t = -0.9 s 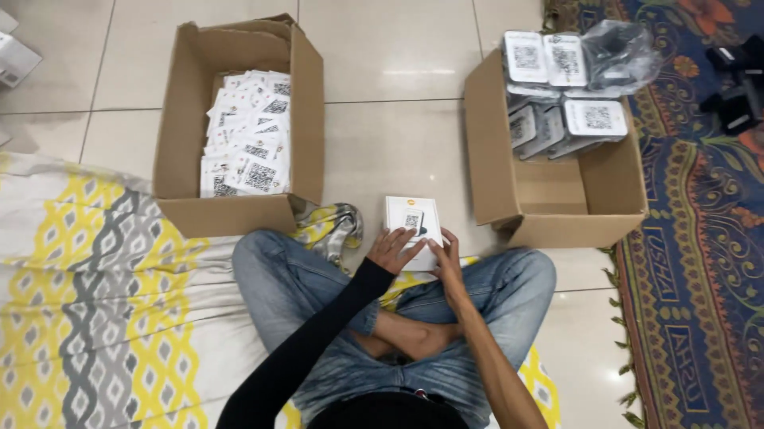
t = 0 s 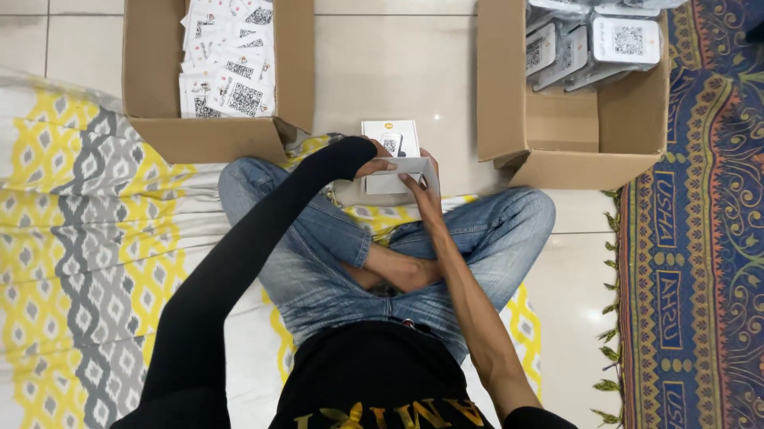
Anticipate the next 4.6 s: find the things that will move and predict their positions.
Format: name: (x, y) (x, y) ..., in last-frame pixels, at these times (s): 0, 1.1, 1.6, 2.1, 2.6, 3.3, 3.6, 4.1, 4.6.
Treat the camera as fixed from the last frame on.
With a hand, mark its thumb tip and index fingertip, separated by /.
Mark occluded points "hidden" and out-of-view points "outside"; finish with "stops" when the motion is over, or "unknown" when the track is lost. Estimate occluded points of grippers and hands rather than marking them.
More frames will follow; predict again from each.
small white flip-lid box: (394, 161) (385, 155) (385, 152) (386, 145) (386, 137) (391, 149) (384, 153) stops
plastic-wrapped QR code stand: (627, 40) (627, 40) (627, 40) (627, 40) (627, 40) (627, 40) (627, 40) (608, 57) (475, 221)
left hand: (391, 165)/(387, 159) (381, 189)/(389, 156) (379, 172)/(399, 145) (383, 154)/(392, 145) (392, 168)/(385, 152) (385, 172)/(389, 145) (388, 180)/(397, 140) (578, 98)/(584, 71) (465, 220)/(470, 166)
right hand: (402, 176)/(419, 152) (408, 182)/(416, 161) (396, 186)/(416, 143) (394, 167)/(414, 137) (402, 161)/(416, 144) (407, 172)/(395, 126) (414, 174)/(412, 125) (614, 62)/(626, 55) (497, 247)/(489, 235)

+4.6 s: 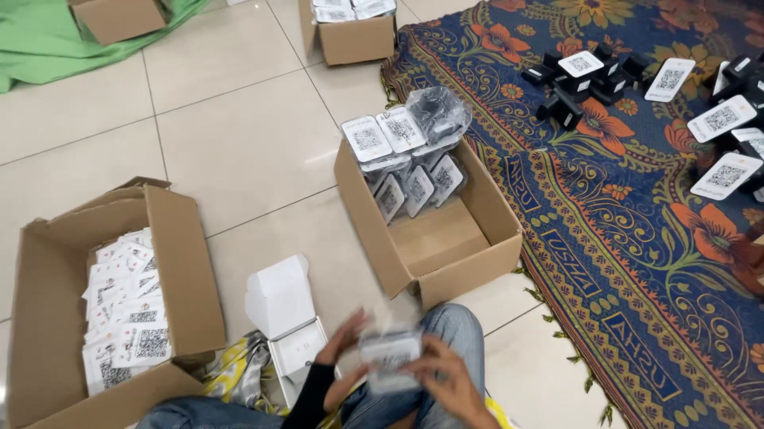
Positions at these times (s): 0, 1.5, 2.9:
plastic-wrapped QR code stand: (392, 357) (306, 344) hidden
white QR code card: (149, 343) (149, 343) (313, 343)
left hand: (374, 368)/(359, 312) (295, 376)/(269, 333) (290, 352)/(290, 358)
right hand: (420, 377)/(406, 370) (301, 342)/(301, 301) (314, 334)/(323, 334)

